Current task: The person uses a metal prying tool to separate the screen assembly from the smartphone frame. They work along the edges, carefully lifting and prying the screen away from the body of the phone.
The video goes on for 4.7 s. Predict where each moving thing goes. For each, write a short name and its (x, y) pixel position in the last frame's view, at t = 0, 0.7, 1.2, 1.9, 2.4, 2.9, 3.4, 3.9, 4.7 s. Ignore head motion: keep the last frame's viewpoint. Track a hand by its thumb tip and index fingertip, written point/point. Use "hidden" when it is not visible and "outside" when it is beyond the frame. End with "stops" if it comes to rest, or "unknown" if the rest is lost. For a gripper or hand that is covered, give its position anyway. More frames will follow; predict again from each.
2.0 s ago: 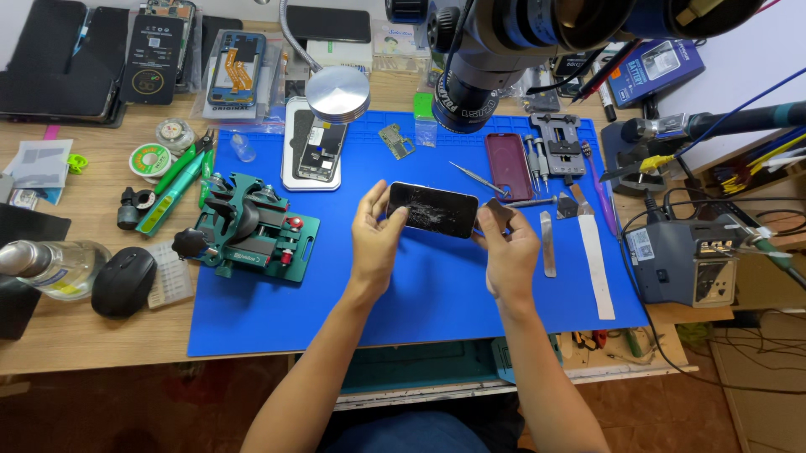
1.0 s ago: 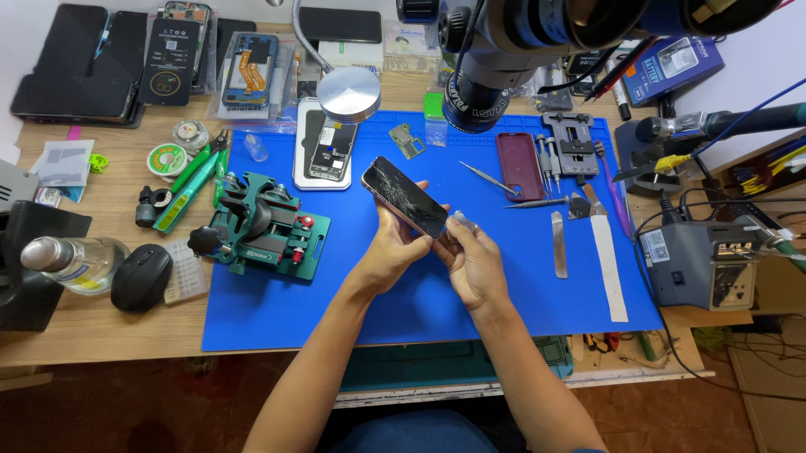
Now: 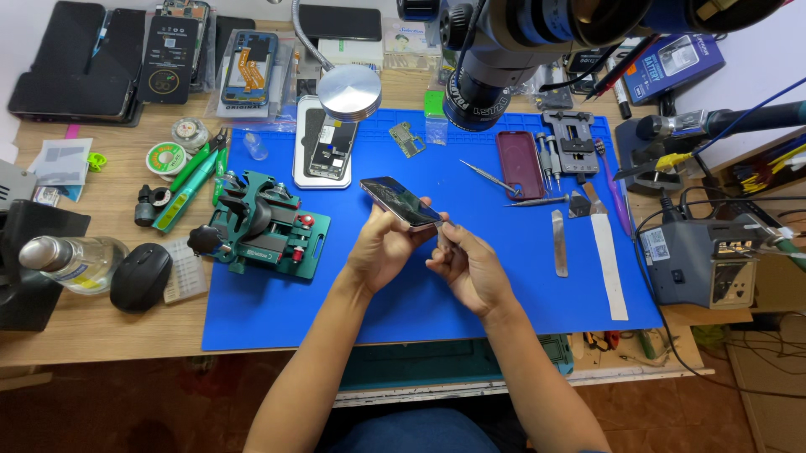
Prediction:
smartphone with cracked screen: (401, 204) (401, 205) (400, 206) (400, 203) (400, 204) (390, 204) (385, 203) stops
star-shaped metal opening pick: (446, 239) (448, 244) (454, 226) (442, 234) (444, 234) (427, 234) hidden hidden (457, 226)
left hand: (410, 228)/(401, 182) (404, 228)/(401, 188) (400, 231)/(404, 191) (390, 232)/(408, 188) (397, 234)/(405, 186) (404, 228)/(386, 185) (403, 226)/(379, 185) (409, 229)/(380, 187) (419, 242)/(411, 189)
right hand: (445, 222)/(445, 238) (447, 224)/(446, 237) (453, 228)/(453, 220) (439, 230)/(436, 225) (442, 229)/(438, 228) (424, 229)/(422, 231) (415, 228)/(415, 226) (416, 224)/(421, 228) (446, 225)/(448, 236)

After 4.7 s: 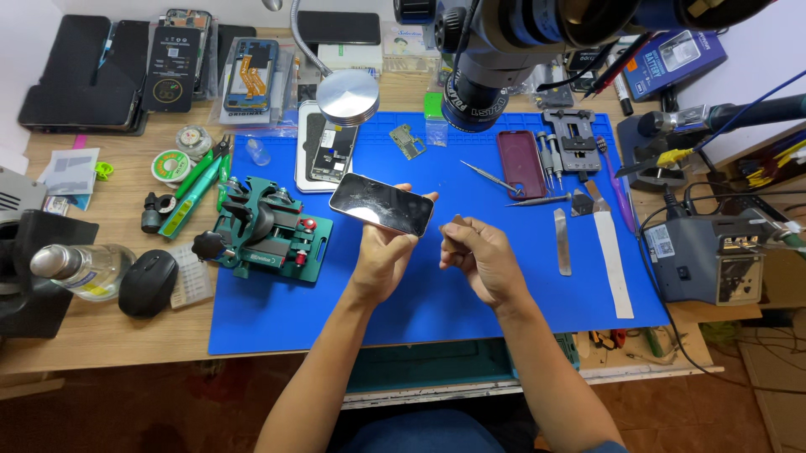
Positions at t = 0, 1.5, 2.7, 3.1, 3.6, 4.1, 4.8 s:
smartphone with cracked screen: (382, 205) (402, 207) (411, 213) (406, 216) (408, 222) (412, 230) (413, 230)
star-shaped metal opening pick: (458, 226) (468, 220) hidden hidden hidden hidden (482, 247)
flat metal prying blade: (562, 242) (562, 242) (562, 242) (562, 242) (562, 242) (562, 242) (561, 223)
left hand: (421, 243)/(411, 191) (361, 192)/(379, 174) (433, 226)/(432, 193) (433, 234)/(427, 199) (434, 246)/(432, 217) (439, 265)/(439, 236) (436, 265)/(431, 223)
right hand: (448, 225)/(450, 237) (453, 215)/(452, 229) (443, 225)/(444, 224) (437, 238)/(435, 234) (436, 245)/(437, 241) (446, 270)/(446, 268) (557, 226)/(567, 224)

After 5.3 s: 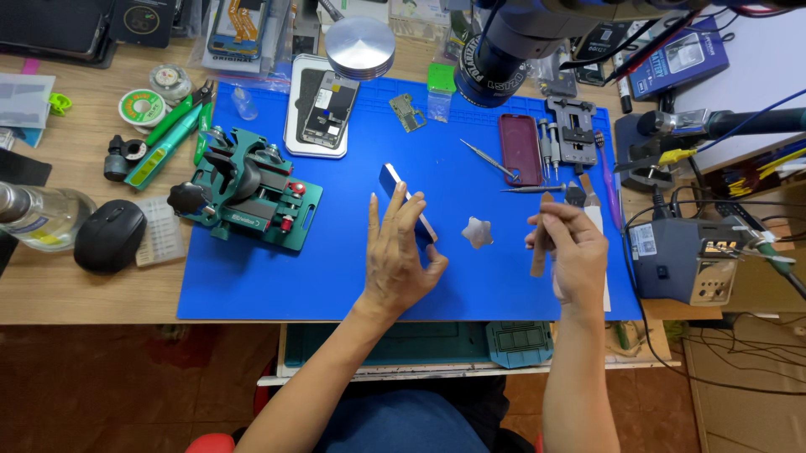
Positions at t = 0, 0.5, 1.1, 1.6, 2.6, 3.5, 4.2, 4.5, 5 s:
smartphone with cracked screen: (408, 205) (408, 204) (406, 205) (409, 204) (408, 190) stops
flat metal prying blade: (542, 235) (501, 247) (476, 261) (475, 266) (477, 249) (468, 257) (466, 250) stops
left hand: (428, 246)/(425, 201) (429, 242)/(427, 198) (437, 241)/(427, 202) (434, 243)/(432, 201) (440, 225)/(436, 192) (434, 217)/(436, 187) (435, 223)/(433, 190) (433, 222)/(429, 185) (435, 222)/(427, 186)
right hand: (550, 217)/(546, 208) (465, 241)/(467, 239) (440, 244)/(445, 254) (443, 244)/(446, 256) (452, 228)/(452, 235) (447, 228)/(451, 240) stops

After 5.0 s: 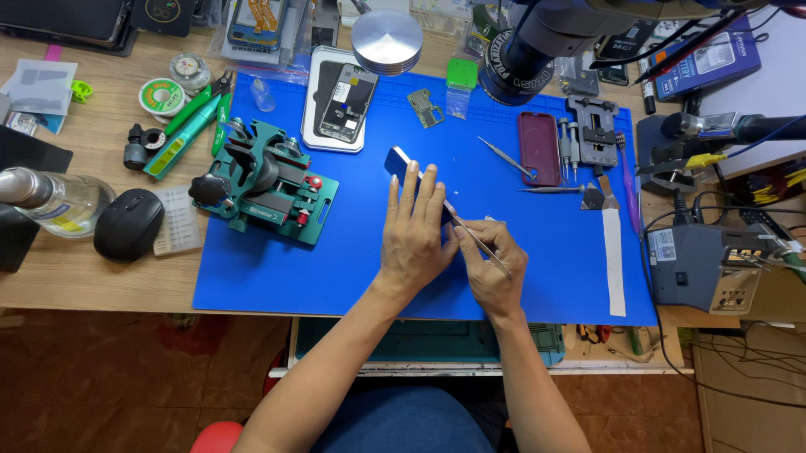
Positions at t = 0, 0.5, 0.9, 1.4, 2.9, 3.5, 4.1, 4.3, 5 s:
flat metal prying blade: (484, 247) (481, 246) (477, 246) (477, 247) (475, 245) (459, 251) (450, 245) (449, 245) (463, 232)
left hand: (449, 220)/(443, 185) (451, 213)/(442, 183) (447, 218)/(441, 183) (449, 219)/(440, 184) (454, 213)/(441, 182) (447, 209)/(432, 174) stops
right hand: (458, 226)/(467, 237) (460, 223)/(465, 236) (453, 222)/(461, 233) (450, 222)/(459, 231) (451, 215)/(459, 222) (446, 222)/(449, 231) (444, 218)/(447, 227) (446, 219)/(448, 230) (443, 211)/(453, 224)

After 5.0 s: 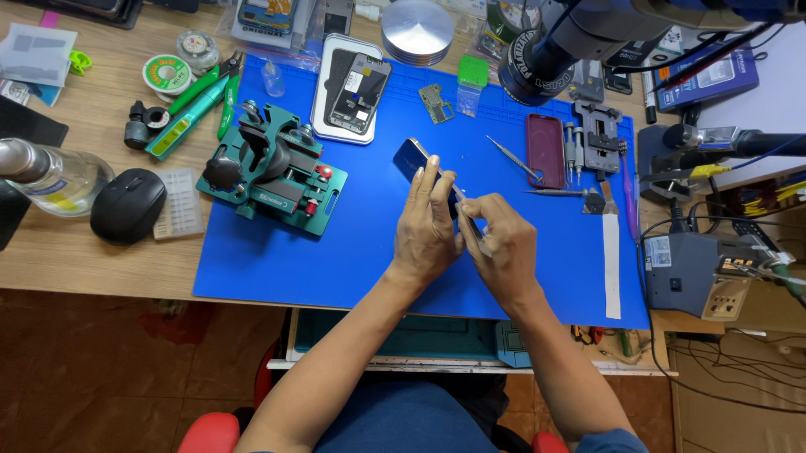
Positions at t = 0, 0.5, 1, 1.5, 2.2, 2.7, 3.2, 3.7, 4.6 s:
flat metal prying blade: (475, 229) (486, 229) (499, 210) (502, 203) (507, 238) (493, 246) (494, 242) (490, 238) (465, 238)
right hand: (456, 207)/(465, 220) (458, 206)/(464, 216) (466, 200)/(475, 208) (466, 195)/(482, 204) (474, 219)/(486, 230) (468, 219)/(475, 234) (466, 221)/(474, 229) (465, 215)/(474, 227) (455, 210)/(456, 220)

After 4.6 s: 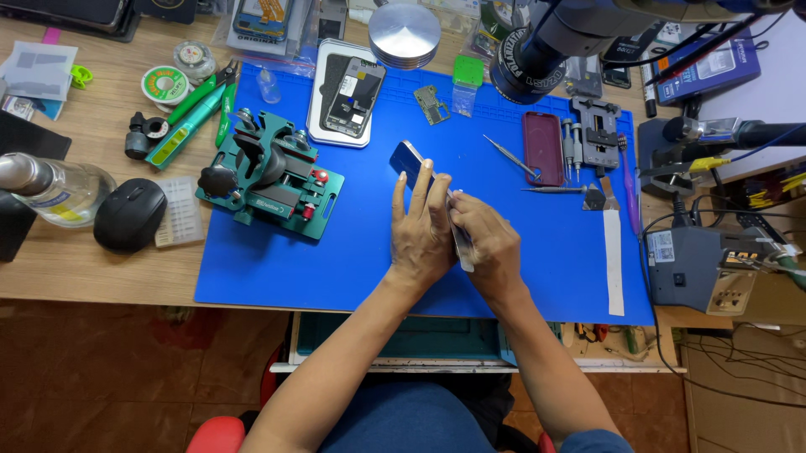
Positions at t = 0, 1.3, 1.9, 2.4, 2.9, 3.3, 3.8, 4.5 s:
smartphone with cracked screen: (424, 181) (426, 183) (439, 198) (437, 197) (432, 197) (437, 200) stops
flat metal prying blade: (461, 238) (492, 202) (502, 216) (492, 221) (479, 222) (494, 202) (500, 193) (499, 201)
left hand: (453, 208)/(452, 179) (466, 221)/(395, 147) (418, 143)/(434, 154) (415, 143)/(431, 161) (410, 144)/(426, 163) (419, 148)/(425, 163) stops
right hand: (450, 210)/(452, 221) (456, 195)/(467, 203) (472, 205)/(480, 208) (463, 199)/(467, 198) (455, 196)/(456, 196) (460, 192)/(464, 187) (461, 189)/(466, 186) (458, 199)/(463, 194)

